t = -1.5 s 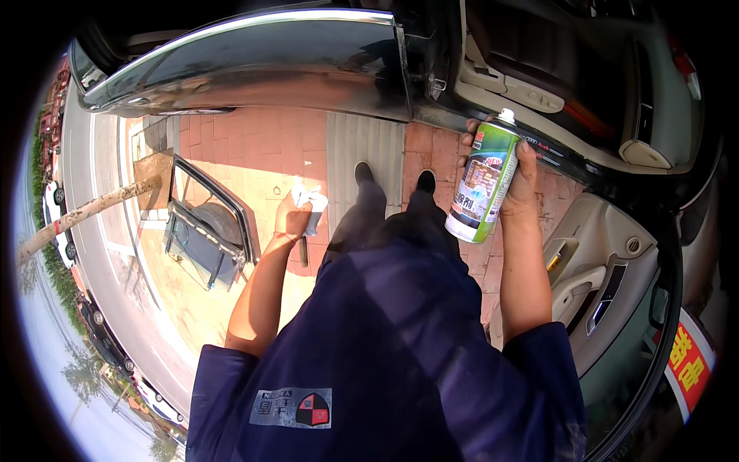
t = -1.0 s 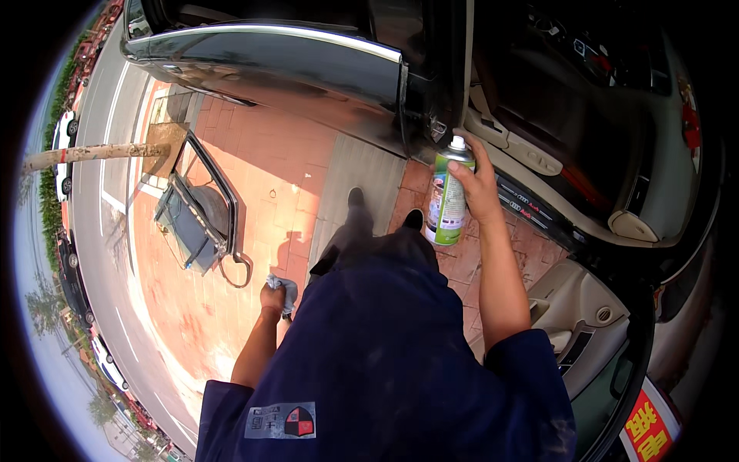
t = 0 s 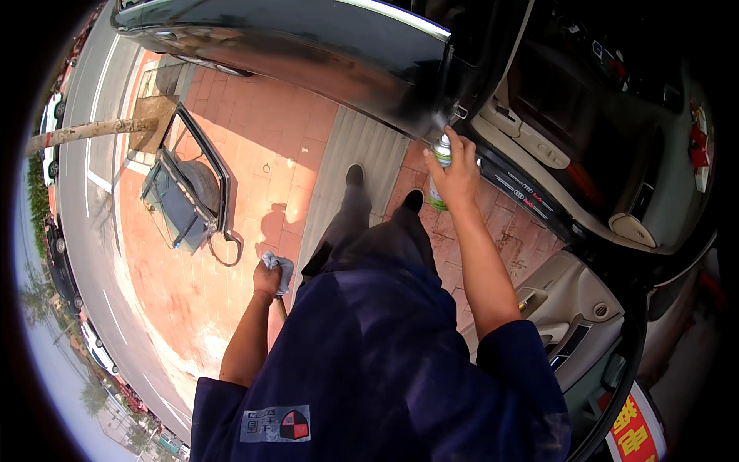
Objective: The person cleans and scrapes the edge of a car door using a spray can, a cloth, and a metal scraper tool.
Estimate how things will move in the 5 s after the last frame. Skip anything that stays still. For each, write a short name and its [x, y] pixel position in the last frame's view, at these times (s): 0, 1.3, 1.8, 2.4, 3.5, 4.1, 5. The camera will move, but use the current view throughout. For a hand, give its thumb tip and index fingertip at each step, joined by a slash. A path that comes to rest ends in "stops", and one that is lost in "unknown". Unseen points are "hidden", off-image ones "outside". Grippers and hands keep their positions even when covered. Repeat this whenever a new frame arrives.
green aerosol spray can: [440, 173] [439, 188] [450, 183] stops
light grey cloth: [279, 270] [397, 188] [380, 181] [415, 168] [425, 167] [423, 161] [436, 153]
metal scraper with wooden handle: [282, 305] hidden [391, 206] [425, 206] [452, 187] [417, 182] [427, 177]
left hand: [275, 266]/[273, 262] [393, 190]/[397, 181] [382, 179]/[382, 170] [414, 166]/[409, 156] [420, 162]/[428, 155] [424, 149]/[429, 139] [438, 152]/[445, 153]
right hand: [426, 153]/[448, 129] [431, 190]/[441, 177] [445, 186]/[458, 176] [421, 205]/[421, 188] [434, 184]/[437, 171] [410, 176]/[416, 172] [432, 161]/[449, 149]

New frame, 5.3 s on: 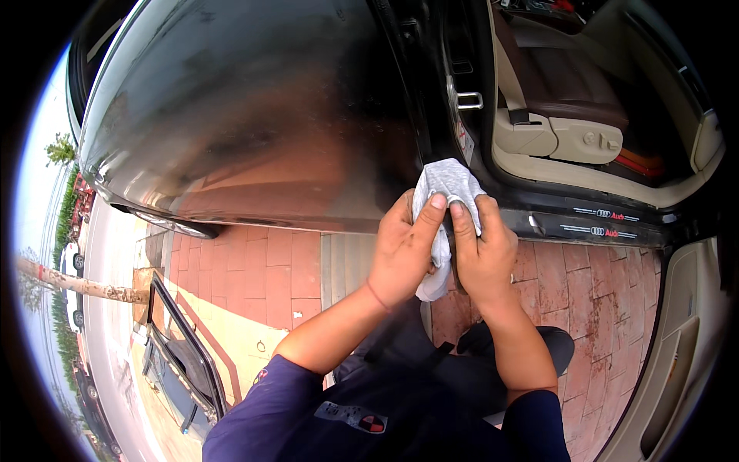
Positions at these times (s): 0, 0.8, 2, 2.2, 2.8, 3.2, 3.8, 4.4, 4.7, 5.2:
light grey cloth: [446, 202] [434, 195] [434, 193] [438, 191] [442, 186] [442, 176] [440, 169] [454, 194] [450, 160] [452, 183]
metal scraper with wooden handle: [455, 260] [457, 243] [461, 233] [464, 231] [473, 229] [477, 221] [477, 216] [447, 234] hidden hidden
left hand: [436, 194]/[446, 208] [448, 204]/[432, 203] [448, 198]/[445, 187] [453, 200]/[445, 190] [459, 192]/[450, 182] [460, 186]/[454, 178] [458, 180]/[449, 166] [442, 233]/[423, 185] [428, 217]/[441, 166] [432, 243]/[449, 182]
right hand: [454, 209]/[469, 200] [447, 198]/[426, 228] [444, 185]/[429, 219] [448, 183]/[437, 223] [452, 184]/[436, 218] [456, 172]/[438, 206] [454, 165]/[436, 205] [449, 209]/[453, 207] [436, 192]/[445, 186] [441, 205]/[452, 190]

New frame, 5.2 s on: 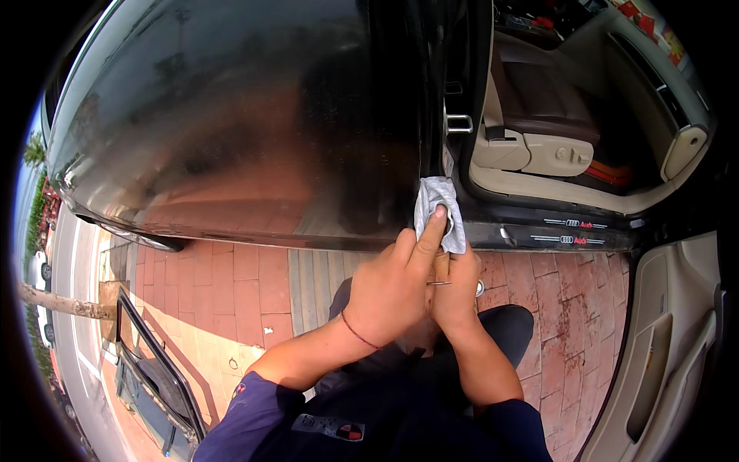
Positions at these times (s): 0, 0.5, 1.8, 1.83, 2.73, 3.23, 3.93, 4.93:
light grey cloth: [439, 207] [446, 172] [460, 157] [463, 148] [444, 18] outside [456, 181] [394, 283]
metal scraper with wooden handle: hidden hidden hidden hidden [440, 147] [471, 118] [462, 242] [417, 325]
left hand: [419, 266]/[439, 208] [427, 242]/[448, 170] [447, 235]/[455, 156] [450, 227]/[457, 141] [344, 2]/outside outside [409, 168]/[414, 156] [379, 281]/[381, 290]
right hand: [427, 228]/[435, 213] [433, 211]/[440, 190] [460, 177]/[448, 185] [460, 167]/[447, 177] [511, 69]/[472, 66] [529, 35]/[485, 55] [486, 206]/[472, 205] [417, 332]/[422, 326]

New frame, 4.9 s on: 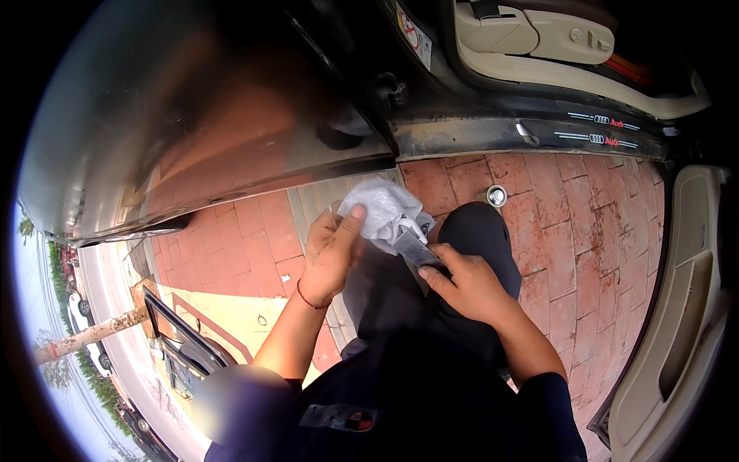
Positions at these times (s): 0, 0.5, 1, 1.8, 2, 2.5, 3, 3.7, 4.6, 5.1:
light grey cloth: [385, 211] [403, 230] [395, 183] [420, 192] [420, 190] [426, 180] [417, 165] stops
metal scraper with wooden handle: [425, 259] [429, 194] [426, 182] [446, 214] [439, 214] [443, 215] [440, 198] hidden hidden hidden
left hand: [364, 214]/[371, 223] [379, 220]/[378, 203] [410, 205]/[408, 172] [407, 206]/[399, 182] [415, 185]/[418, 186] [425, 174]/[427, 173] [415, 165]/[423, 166] [425, 193]/[406, 155] [421, 187]/[405, 152] [428, 187]/[410, 151]
right hand: [424, 269]/[432, 258] [417, 180]/[414, 196] [417, 181]/[405, 186] [435, 199]/[425, 203] [429, 203]/[415, 201] [432, 190]/[421, 189] [427, 162]/[419, 156] [420, 168]/[417, 151] [416, 169]/[419, 150] [416, 175]/[423, 149]

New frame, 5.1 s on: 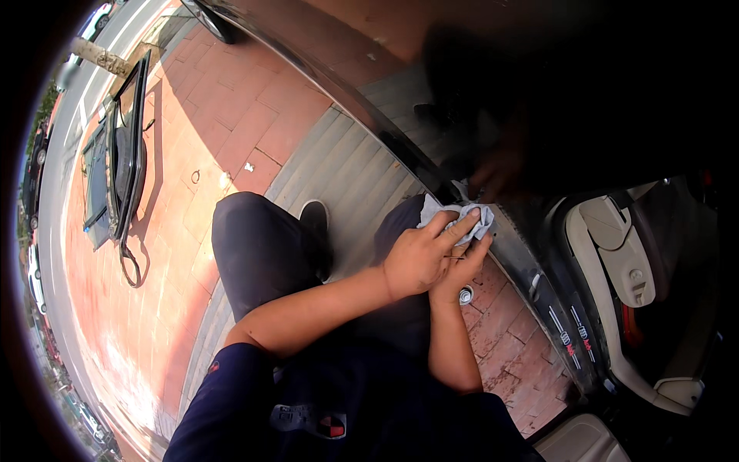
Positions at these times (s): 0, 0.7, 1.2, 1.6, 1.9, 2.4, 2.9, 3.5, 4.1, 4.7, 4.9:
light grey cloth: [462, 221] [466, 222] [485, 221] [464, 222] [473, 220] [474, 221] [482, 222] [476, 225] [478, 226] [500, 221] [503, 227]
left hand: [451, 246]/[477, 211] [438, 242]/[475, 209] [442, 245]/[484, 215] [439, 247]/[474, 211] [436, 238]/[478, 204] [441, 236]/[480, 203] [448, 237]/[487, 205] [442, 240]/[490, 206] [443, 240]/[494, 206] [452, 242]/[517, 202] [457, 243]/[523, 198]
right hand: [453, 227]/[477, 216] [457, 225]/[473, 212] [466, 220]/[479, 210] [453, 227]/[468, 214] [456, 222]/[471, 210] [456, 222]/[472, 212] [459, 224]/[475, 216] [457, 224]/[475, 213] [461, 222]/[480, 211] [469, 220]/[494, 206] [474, 219]/[498, 204]

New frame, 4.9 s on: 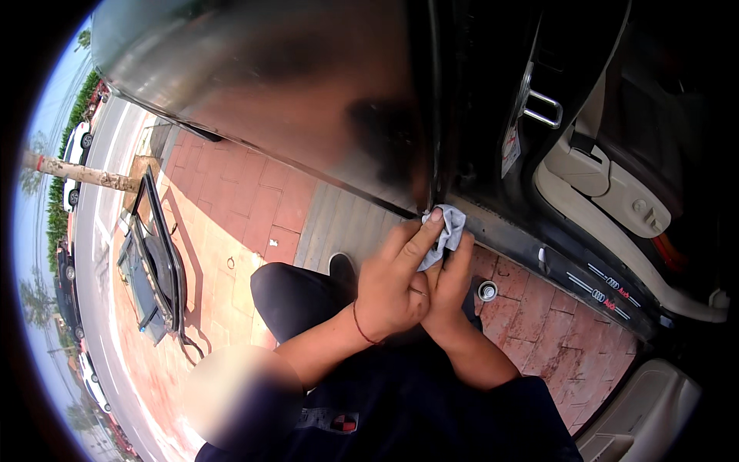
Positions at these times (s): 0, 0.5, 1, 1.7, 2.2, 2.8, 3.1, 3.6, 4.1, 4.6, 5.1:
light grey cloth: [445, 233] [453, 231] [456, 231] [465, 213] [476, 178] [431, 265] [237, 213] [366, 259] [361, 264] [427, 285] [441, 328]
metal scraper with wooden handle: hidden hidden hidden hidden hidden [449, 378] [468, 302] [507, 157] [555, 335] [525, 310] [470, 339]
left hand: [412, 259]/[439, 209] [425, 263]/[449, 204] [410, 267]/[449, 202] [422, 267]/[458, 181] [425, 252]/[465, 141] [381, 280]/[375, 239] [226, 226]/[212, 205] [327, 258]/[322, 233] [339, 269]/[337, 248] [417, 283]/[419, 270] [420, 341]/[439, 336]
right hand: [423, 236]/[441, 215] [422, 238]/[449, 212] [419, 239]/[448, 209] [425, 225]/[451, 195] [433, 209]/[453, 178] [468, 283]/[470, 239] [443, 273]/[454, 243] [455, 128]/[465, 96] [519, 293]/[515, 283] [507, 316]/[517, 311] [477, 331]/[494, 326]

